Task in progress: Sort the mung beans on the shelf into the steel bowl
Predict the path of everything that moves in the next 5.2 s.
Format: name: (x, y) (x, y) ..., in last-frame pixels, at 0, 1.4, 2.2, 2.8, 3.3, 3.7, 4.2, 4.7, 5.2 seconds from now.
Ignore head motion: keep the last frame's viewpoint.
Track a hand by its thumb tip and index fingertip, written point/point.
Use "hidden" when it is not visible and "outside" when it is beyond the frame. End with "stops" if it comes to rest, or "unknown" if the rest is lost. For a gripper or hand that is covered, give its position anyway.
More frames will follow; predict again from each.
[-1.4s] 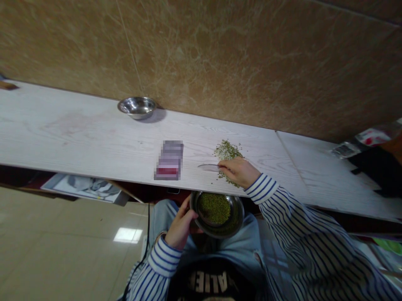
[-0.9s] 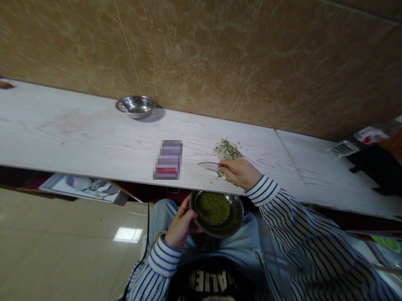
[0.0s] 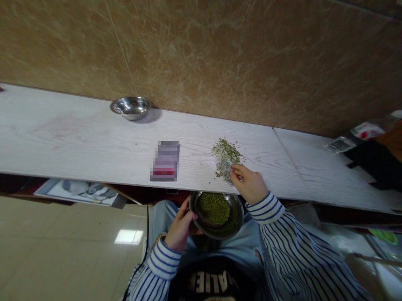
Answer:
small knife: (227, 169) (225, 171) (225, 171) (216, 174) (213, 192) (242, 187) (249, 182) (240, 185) (233, 172)
right hand: (232, 173)/(229, 167) (230, 176)/(227, 170) (230, 176)/(227, 171) (224, 178)/(219, 173) (226, 198)/(220, 195) (251, 191)/(249, 186) (257, 186)/(252, 182) (252, 187)/(245, 184) (242, 171)/(235, 169)

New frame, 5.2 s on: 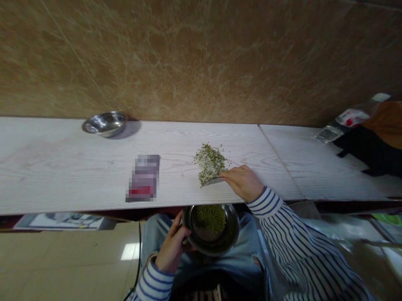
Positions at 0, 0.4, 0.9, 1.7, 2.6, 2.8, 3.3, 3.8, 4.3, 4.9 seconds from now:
small knife: (216, 180) (230, 176) (228, 188) (223, 190) (225, 193) (228, 193) (229, 197) (225, 196) (226, 193) (224, 195)
right hand: (225, 178)/(219, 176) (241, 179)/(235, 176) (239, 193)/(232, 188) (234, 195)/(228, 190) (232, 200)/(228, 193) (237, 202)/(233, 195) (241, 206)/(236, 198) (237, 205)/(232, 197) (239, 202)/(234, 194) (235, 204)/(231, 197)

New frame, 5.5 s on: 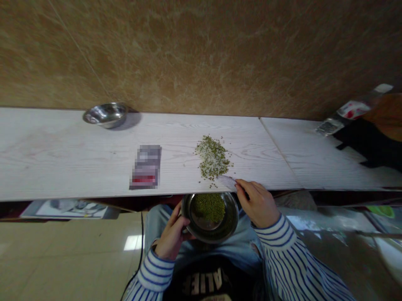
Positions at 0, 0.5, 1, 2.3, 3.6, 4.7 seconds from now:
steel bowl of mung beans: (210, 215) (208, 214) (207, 213) (209, 213) (222, 217) (211, 217)
small knife: (229, 181) (225, 181) (220, 181) (210, 192) (240, 180) (204, 171)
left hand: (189, 220)/(186, 201) (188, 219)/(184, 200) (186, 219)/(182, 200) (189, 217)/(186, 198) (200, 221)/(194, 199) (192, 219)/(188, 200)
right hand: (237, 188)/(234, 181) (233, 186)/(230, 180) (230, 187)/(225, 181) (223, 194)/(215, 191) (251, 186)/(245, 181) (209, 179)/(205, 173)

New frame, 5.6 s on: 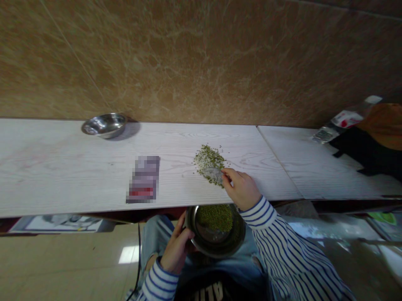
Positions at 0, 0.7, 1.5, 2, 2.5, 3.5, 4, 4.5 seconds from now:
small knife: (215, 174) (219, 185) (233, 194) (238, 195) (236, 200) (232, 201) (229, 204) (226, 197)
right hand: (225, 176)/(221, 172) (226, 191)/(220, 186) (243, 201)/(238, 196) (252, 203)/(246, 198) (250, 207)/(244, 201) (246, 208)/(240, 203) (244, 212)/(237, 207) (238, 203)/(233, 198)

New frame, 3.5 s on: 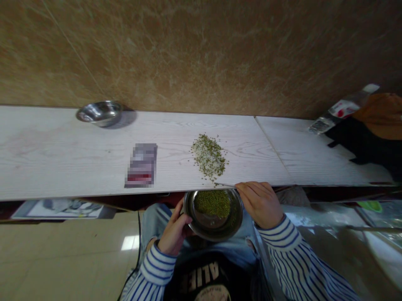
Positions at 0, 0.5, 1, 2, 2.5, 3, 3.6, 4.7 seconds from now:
steel bowl of mung beans: (213, 213) (213, 214) (211, 213) (207, 212) (203, 211) (201, 211) (195, 211) (187, 206)
small knife: (227, 186) (225, 189) (222, 182) (214, 183) (207, 184) (218, 181) (203, 156) (193, 160)
pile of mung beans and rice: (209, 156) (209, 156) (209, 156) (209, 156) (209, 156) (209, 156) (205, 150) (204, 147)
left hand: (191, 218)/(189, 197) (192, 219)/(189, 197) (189, 218)/(186, 197) (186, 218)/(182, 197) (181, 218)/(178, 197) (180, 218)/(176, 197) (172, 215)/(169, 198) (165, 209)/(163, 192)
right hand: (241, 192)/(235, 188) (238, 195)/(232, 191) (233, 187)/(229, 183) (226, 189)/(222, 184) (219, 190)/(213, 184) (227, 189)/(224, 183) (209, 159)/(208, 156) (200, 165)/(199, 162)

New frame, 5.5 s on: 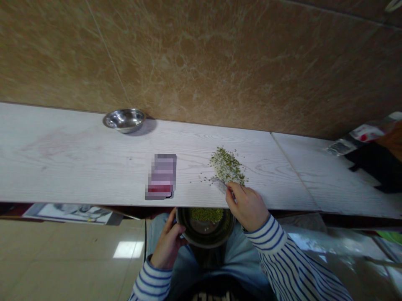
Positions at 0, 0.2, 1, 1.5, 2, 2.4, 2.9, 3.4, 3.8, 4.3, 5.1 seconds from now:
steel bowl of mung beans: (205, 224) (205, 225) (201, 223) (200, 222) (201, 223) (210, 228) (215, 228) (221, 228) (227, 229) (231, 232) (231, 232)
small knife: (220, 185) (219, 182) (204, 172) (196, 185) (197, 206) (230, 197) (226, 183) (226, 175) (240, 175) (258, 194) (252, 177)
left hand: (185, 226)/(179, 205) (184, 226)/(179, 206) (179, 225)/(174, 205) (180, 225)/(176, 204) (181, 226)/(177, 205) (189, 230)/(185, 207) (194, 229)/(188, 209) (201, 229)/(195, 209) (207, 230)/(200, 209) (210, 234)/(203, 212) (212, 234)/(204, 212)
right hand: (229, 191)/(226, 187) (228, 187)/(225, 183) (212, 176)/(210, 174) (207, 188)/(203, 185) (212, 206)/(205, 205) (240, 202)/(236, 197) (236, 182)/(232, 179) (235, 175)/(231, 173) (251, 177)/(247, 174) (270, 200)/(264, 195) (262, 181)/(257, 178)

